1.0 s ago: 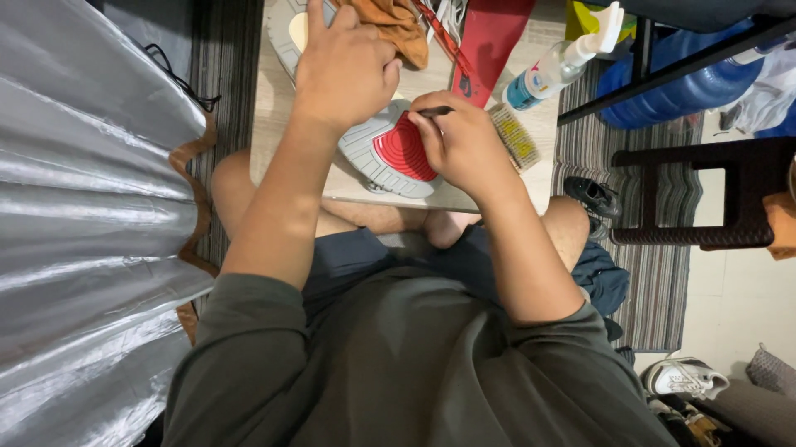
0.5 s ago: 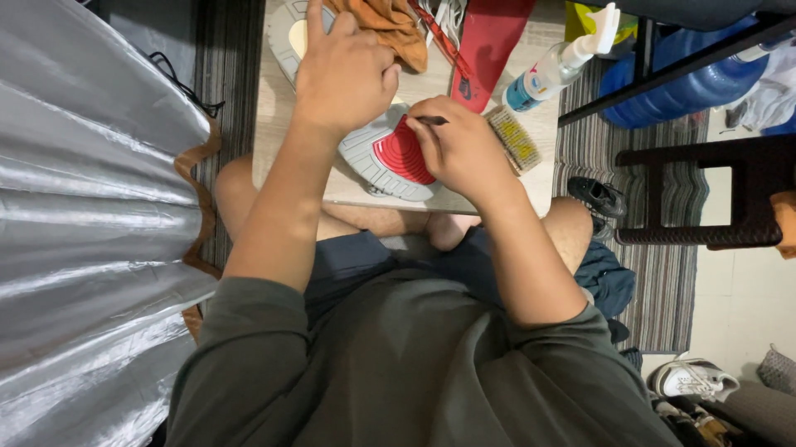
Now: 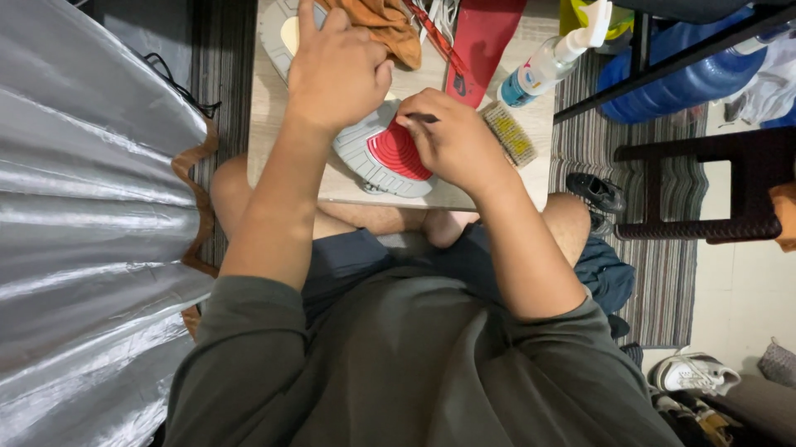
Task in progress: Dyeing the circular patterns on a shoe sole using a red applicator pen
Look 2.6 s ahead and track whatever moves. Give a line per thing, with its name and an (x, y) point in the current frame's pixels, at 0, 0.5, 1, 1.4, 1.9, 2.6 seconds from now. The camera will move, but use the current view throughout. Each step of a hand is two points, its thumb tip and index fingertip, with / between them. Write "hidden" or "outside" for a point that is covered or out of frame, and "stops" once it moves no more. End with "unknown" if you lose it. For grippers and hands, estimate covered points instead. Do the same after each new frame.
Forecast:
dark slim applicator pen: (419, 118) (409, 144) (416, 143) (437, 89) (418, 92) (445, 123)
right hand: (401, 118)/(401, 118) (408, 139)/(402, 130) (409, 136)/(402, 130) (414, 103)/(412, 108) (399, 104)/(402, 109) (423, 121)/(421, 123)

